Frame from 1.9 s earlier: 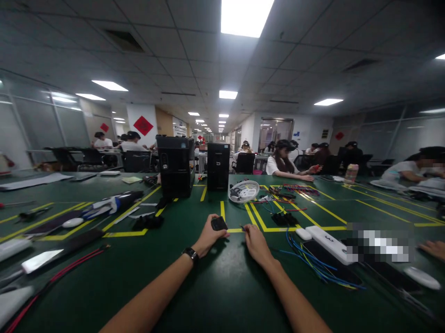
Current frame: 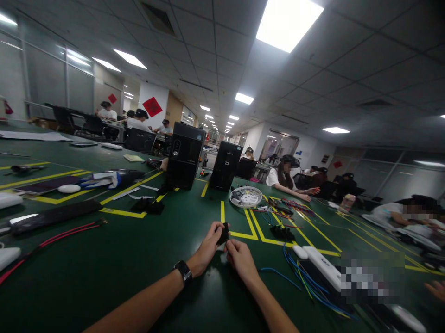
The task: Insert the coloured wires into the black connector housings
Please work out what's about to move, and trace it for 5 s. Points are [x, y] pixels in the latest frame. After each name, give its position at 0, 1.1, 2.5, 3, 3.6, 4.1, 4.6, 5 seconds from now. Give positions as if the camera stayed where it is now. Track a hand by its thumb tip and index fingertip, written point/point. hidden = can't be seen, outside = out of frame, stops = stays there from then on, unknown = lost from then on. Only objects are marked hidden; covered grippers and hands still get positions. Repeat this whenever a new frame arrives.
black connector housing: [223, 235] [228, 239] [210, 243] [208, 240] [208, 238] [196, 231] [204, 236] [209, 241]
blue wire: [271, 270] [274, 273] [259, 272] [257, 268] [250, 274] [271, 273] [256, 271] [256, 272]
left hand: [222, 226]/[224, 229] [228, 233]/[230, 236] [205, 230]/[205, 226] [204, 226]/[204, 222] [205, 226]/[203, 221] [193, 222]/[192, 217] [203, 222]/[203, 220] [206, 221]/[208, 221]
right hand: [227, 240]/[226, 252] [228, 245]/[228, 256] [218, 249]/[215, 256] [217, 249]/[214, 255] [211, 252]/[207, 257] [236, 236]/[226, 246] [217, 248]/[213, 254] [217, 249]/[215, 252]

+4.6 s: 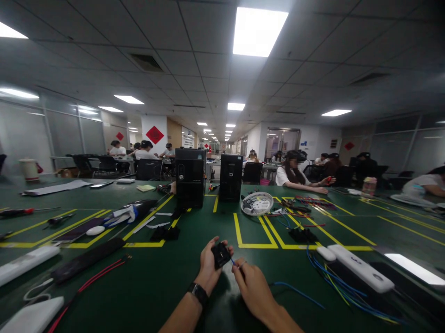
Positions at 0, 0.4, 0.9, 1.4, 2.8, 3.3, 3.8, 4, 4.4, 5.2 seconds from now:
black connector housing: [221, 254] [227, 260] [230, 262] [232, 262] [230, 264] [231, 261] [235, 267] [229, 261] [229, 265] [229, 271]
blue wire: [280, 284] [279, 286] [282, 282] [282, 283] [280, 279] [280, 279] [284, 272] [289, 268] [288, 269] [289, 274]
left hand: [218, 241]/[217, 238] [220, 240]/[222, 239] [224, 241]/[225, 241] [225, 242]/[227, 243] [220, 246]/[221, 246] [223, 244]/[224, 242] [232, 247]/[230, 245] [236, 258]/[234, 251] [237, 269]/[236, 263] [234, 270]/[236, 276]
right hand: [236, 265]/[233, 273] [235, 267]/[234, 271] [239, 268]/[239, 265] [241, 269]/[239, 270] [238, 268]/[236, 269] [240, 271]/[238, 269] [244, 272]/[240, 263] [251, 267]/[246, 261] [250, 269]/[245, 264] [250, 273]/[245, 267]

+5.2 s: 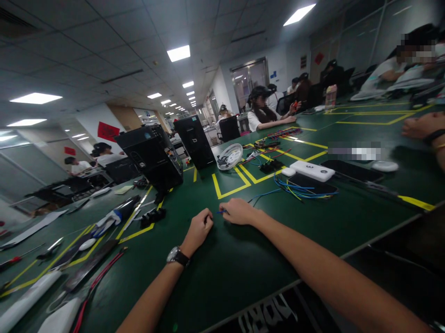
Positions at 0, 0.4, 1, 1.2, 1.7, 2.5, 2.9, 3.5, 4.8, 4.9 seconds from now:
black connector housing: [207, 220] [192, 221] [197, 225] [198, 227] [199, 231] [192, 237] [191, 237] [193, 237] [201, 235] [202, 234]
blue wire: [256, 200] [251, 201] [227, 206] [227, 207] [226, 204] [217, 206] [224, 210] [228, 216] [252, 223] [253, 222]
left hand: [210, 217]/[214, 220] [199, 216]/[198, 207] unknown
right hand: [225, 213]/[222, 211] [220, 218]/[218, 216] [204, 231]/[203, 230] [206, 228]/[204, 228] [208, 229]/[206, 232] [205, 231]/[202, 235] [203, 232]/[203, 234] [203, 236]/[202, 235] [208, 232]/[207, 232] [209, 232]/[212, 232]

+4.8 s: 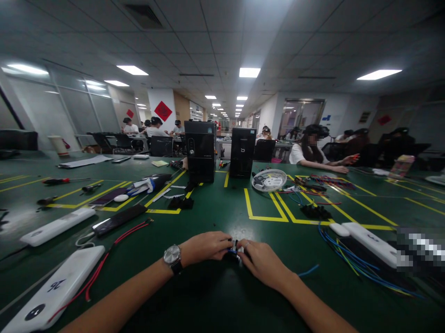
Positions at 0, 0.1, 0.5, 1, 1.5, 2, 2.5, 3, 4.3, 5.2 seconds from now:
blue wire: [300, 275] [302, 275] [303, 283] [286, 248] [283, 251] [283, 249] [284, 247] [285, 255] [285, 259] [239, 261]
left hand: [225, 254]/[235, 249] [226, 253]/[235, 249] [226, 255]/[238, 247] [227, 254]/[235, 246] [225, 249]/[234, 246] [229, 247]/[234, 247] [232, 244]/[240, 242] [233, 245]/[239, 240] [232, 239]/[239, 246] [236, 253]/[241, 259]
right hand: [241, 254]/[238, 253] [241, 254]/[242, 255] [238, 254]/[241, 257] [246, 252]/[246, 254] [243, 252]/[237, 242] [245, 252]/[235, 242] [247, 248]/[239, 237] [249, 258]/[237, 247] [242, 261]/[244, 262] [245, 267]/[232, 240]

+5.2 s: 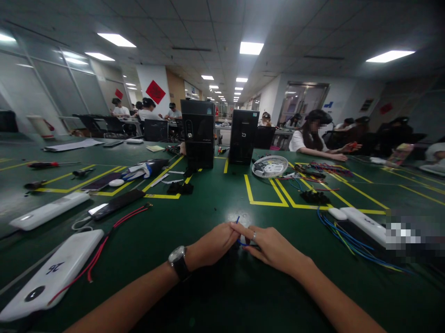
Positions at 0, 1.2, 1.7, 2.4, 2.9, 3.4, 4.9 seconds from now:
black connector housing: [236, 242] [234, 247] [229, 250] [210, 243] [217, 236] [215, 239] [216, 239]
blue wire: [241, 242] [245, 252] [244, 256] [262, 247] [264, 240] stops
left hand: [240, 236]/[244, 241] [236, 255]/[248, 233] [233, 267]/[248, 234] [217, 258]/[231, 233] [217, 244]/[226, 223] [213, 247]/[219, 229] [213, 245]/[220, 227]
right hand: [248, 248]/[235, 224] [243, 257]/[244, 246] [242, 258]/[250, 262] [259, 249]/[264, 253] [262, 245]/[262, 242] [277, 217]/[273, 218] [272, 201]/[270, 200]

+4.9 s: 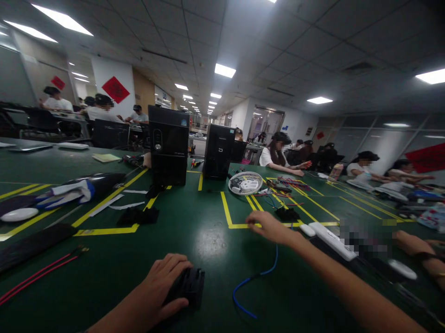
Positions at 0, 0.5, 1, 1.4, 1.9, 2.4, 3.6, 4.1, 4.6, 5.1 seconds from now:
black connector housing: [188, 287] [189, 285] [188, 283] [186, 260] [171, 219] stops
blue wire: [254, 277] [263, 253] hidden hidden hidden hidden hidden hidden hidden hidden
black connector housing: hidden hidden hidden hidden hidden [258, 216] [209, 234] [208, 235] [214, 237] [214, 239]
thin coloured wire: hidden hidden hidden hidden hidden hidden [302, 221] [218, 250] [218, 258] [225, 263]
left hand: [184, 299]/[193, 268] [187, 294]/[192, 268] [184, 294]/[192, 267] [185, 277]/[190, 251] [171, 222]/[171, 213] [219, 232]/[217, 214] [217, 243]/[206, 221] [217, 244]/[208, 222] [214, 245]/[215, 226] [215, 235]/[218, 225]
right hand: [254, 225]/[250, 223] [261, 239]/[261, 239] [281, 211]/[282, 207] [297, 235]/[297, 234] [299, 231]/[296, 230] [255, 213]/[258, 210] [303, 223]/[300, 225] [219, 247]/[223, 253] [219, 248]/[224, 256] [221, 246]/[221, 257]

